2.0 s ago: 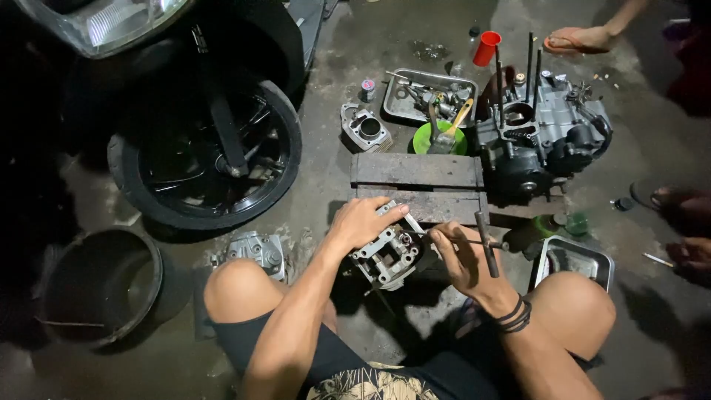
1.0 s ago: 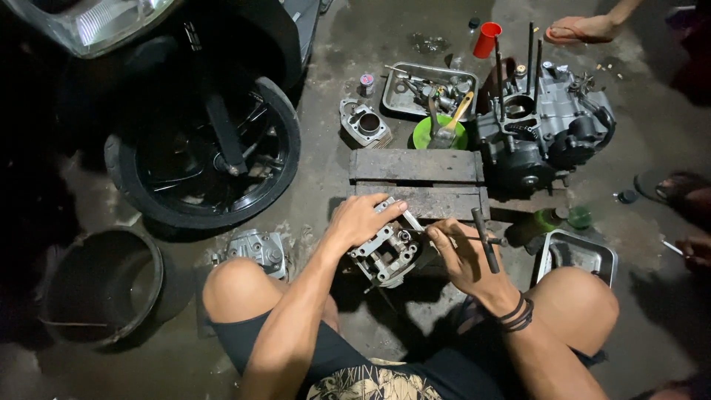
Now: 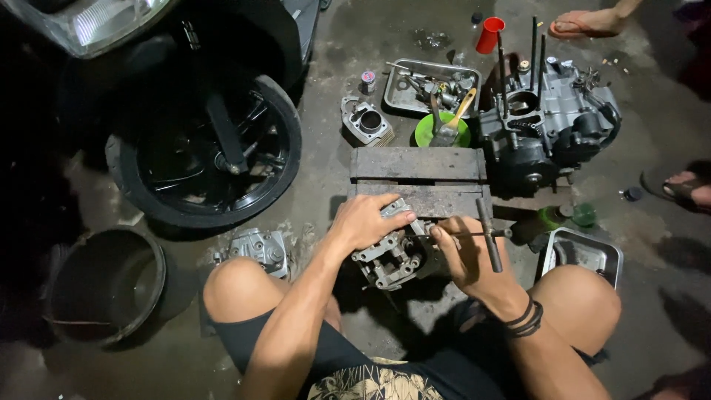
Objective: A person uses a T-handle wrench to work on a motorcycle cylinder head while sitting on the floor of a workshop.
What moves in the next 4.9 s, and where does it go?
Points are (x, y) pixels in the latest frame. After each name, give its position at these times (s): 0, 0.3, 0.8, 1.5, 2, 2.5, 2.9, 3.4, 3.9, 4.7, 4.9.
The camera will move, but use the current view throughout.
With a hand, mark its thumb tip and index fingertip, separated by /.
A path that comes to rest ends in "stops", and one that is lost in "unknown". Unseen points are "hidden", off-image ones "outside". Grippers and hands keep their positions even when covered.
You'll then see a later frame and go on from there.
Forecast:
T-handle wrench: (471, 234) (468, 231) (465, 229) (471, 218) (509, 223) (467, 257) (434, 259) (445, 241) (441, 235) (469, 292) (470, 285)
left hand: (410, 216)/(398, 200) (409, 216)/(397, 201) (412, 215)/(397, 201) (414, 211)/(395, 201) (408, 200)/(385, 198) (391, 196)/(376, 192) (384, 196)/(380, 188) (390, 207)/(388, 203) (393, 206)/(389, 201) (393, 227)/(377, 203) (390, 231)/(371, 207)
right hand: (436, 227)/(433, 234) (435, 228)/(431, 234) (433, 229)/(432, 235) (437, 219)/(437, 223) (475, 208)/(462, 220) (429, 239)/(431, 249) (410, 247)/(418, 251) (417, 239)/(419, 238) (416, 232)/(418, 232) (429, 282)/(430, 282) (431, 277)/(431, 280)

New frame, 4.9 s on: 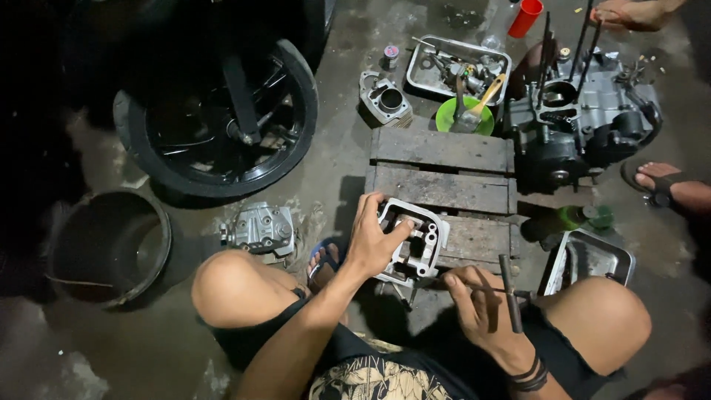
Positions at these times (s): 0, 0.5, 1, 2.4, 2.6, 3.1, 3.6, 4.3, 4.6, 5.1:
T-handle wrench: (489, 290) (489, 290) (477, 302) (472, 305) (471, 305) (479, 297) (473, 299) (481, 284) (489, 281) (481, 285)
right hand: (448, 278)/(446, 280) (448, 278)/(445, 287) (438, 286)/(439, 289) (432, 294)/(434, 292) (435, 293)/(435, 291) (437, 283)/(438, 282) (432, 284)/(435, 283) (442, 278)/(436, 277) (449, 275)/(444, 279) (441, 278)/(435, 278)

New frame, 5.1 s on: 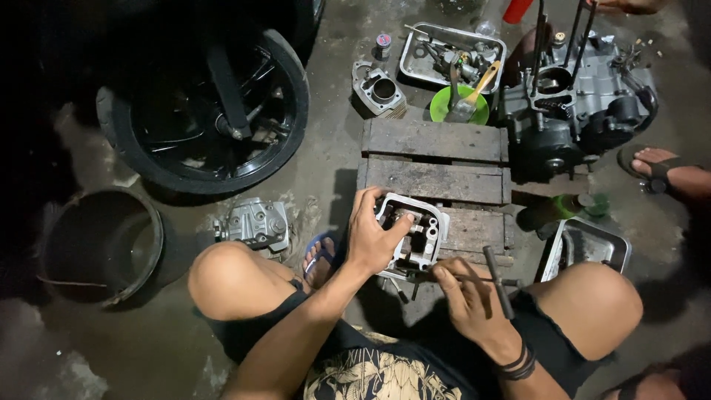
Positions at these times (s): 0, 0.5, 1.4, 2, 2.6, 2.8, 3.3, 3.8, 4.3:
T-handle wrench: (478, 279) (477, 281) (480, 277) (468, 300) (474, 294) (475, 291) (472, 297) (471, 306) (468, 304)
right hand: (437, 273)/(431, 272) (437, 273)/(431, 274) (439, 269)/(433, 273) (429, 279)/(428, 277) (431, 278)/(429, 274) (433, 276)/(431, 273) (430, 281)/(433, 285) (426, 284)/(424, 282) (425, 285)/(429, 289)

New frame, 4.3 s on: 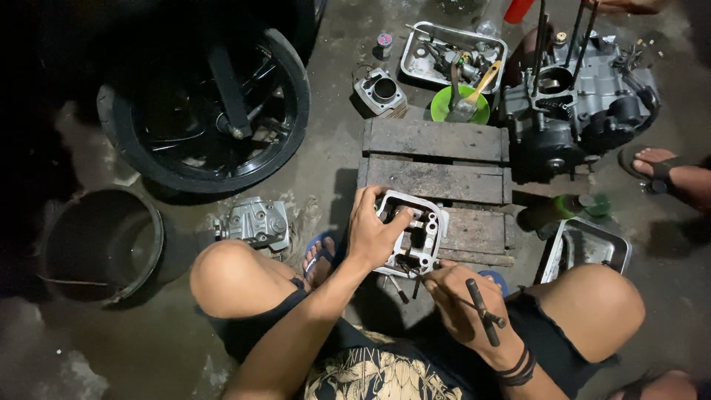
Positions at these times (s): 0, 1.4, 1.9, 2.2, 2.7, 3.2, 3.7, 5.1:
silver cylinder head: (409, 233) (410, 234) (410, 234) (411, 234) (410, 234) (410, 234) (410, 235) (433, 235)
T-handle wrench: (469, 303) (475, 292) (480, 294) (479, 297) (476, 291) (525, 303) (518, 284) (523, 290)
left hand: (406, 213)/(389, 191) (409, 213)/(390, 192) (408, 213)/(391, 193) (408, 212)/(389, 193) (408, 212)/(389, 193) (408, 212)/(389, 192) (409, 210)/(388, 191) (448, 207)/(412, 190)
right hand: (426, 285)/(429, 289) (435, 278)/(439, 274) (435, 277)/(440, 280) (437, 277)/(447, 283) (441, 272)/(447, 274) (481, 279)/(476, 290) (471, 264)/(474, 274) (490, 264)/(489, 283)

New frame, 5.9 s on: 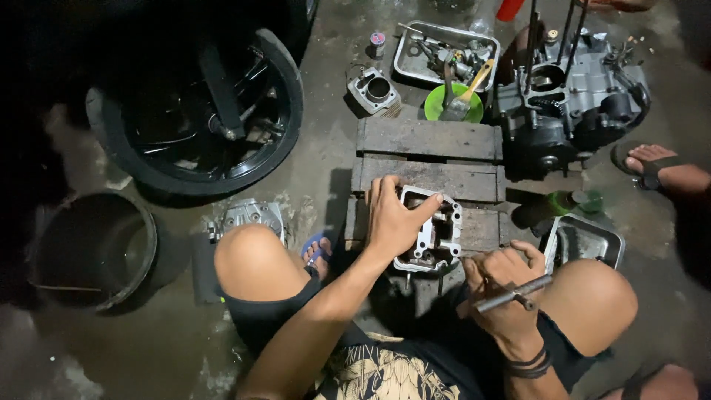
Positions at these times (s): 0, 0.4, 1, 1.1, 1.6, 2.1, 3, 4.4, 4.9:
silver cylinder head: (425, 230) (425, 231) (424, 230) (424, 231) (425, 230) (430, 234) (434, 237) (456, 241) (471, 261)
T-handle wrench: (497, 284) (510, 286) (517, 289) (515, 286) (513, 276) (553, 271) (493, 279) (641, 288) (643, 260)
left hand: (436, 199)/(404, 186) (434, 199)/(403, 186) (433, 198)/(400, 184) (433, 198)/(400, 185) (430, 198)/(399, 185) (433, 203)/(405, 189) (435, 220)/(428, 202) (451, 229)/(437, 197) (457, 265)/(448, 219)
right hand: (470, 258)/(477, 273) (477, 262)/(478, 276) (483, 262)/(482, 275) (479, 260)/(481, 277) (480, 255)/(478, 265) (517, 248)/(505, 258) (466, 257)/(472, 265) (603, 255)/(597, 239) (591, 227)/(591, 218)

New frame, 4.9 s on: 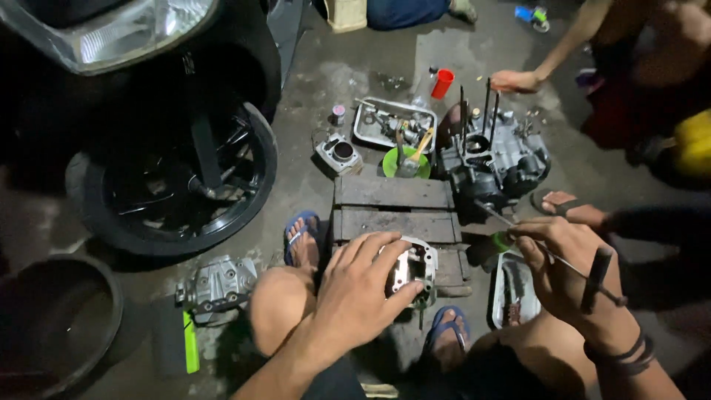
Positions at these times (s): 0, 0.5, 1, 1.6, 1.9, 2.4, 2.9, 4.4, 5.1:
silver cylinder head: (400, 272) (421, 270) (421, 270) (423, 268) (421, 258) (442, 258) (466, 242) (473, 280) (467, 267)
T-handle wrench: (562, 261) (488, 185) (473, 203) (499, 238) (503, 239) (528, 239) (536, 240) (503, 258) (490, 249)
left hand: (416, 285)/(405, 244) (357, 260)/(350, 226) (399, 263)/(391, 222) (418, 289)/(409, 230) (407, 297)/(412, 227) (407, 287)/(407, 230) (415, 271)/(405, 215) (398, 307)/(405, 236) (371, 264)/(378, 208)
right hand: (520, 238)/(519, 231) (458, 191)/(464, 194) (446, 218)/(447, 213) (463, 251)/(471, 246) (471, 237)/(471, 235) (489, 224)/(479, 222) (497, 221)/(487, 214) (471, 237)/(477, 236) (462, 237)/(452, 211)

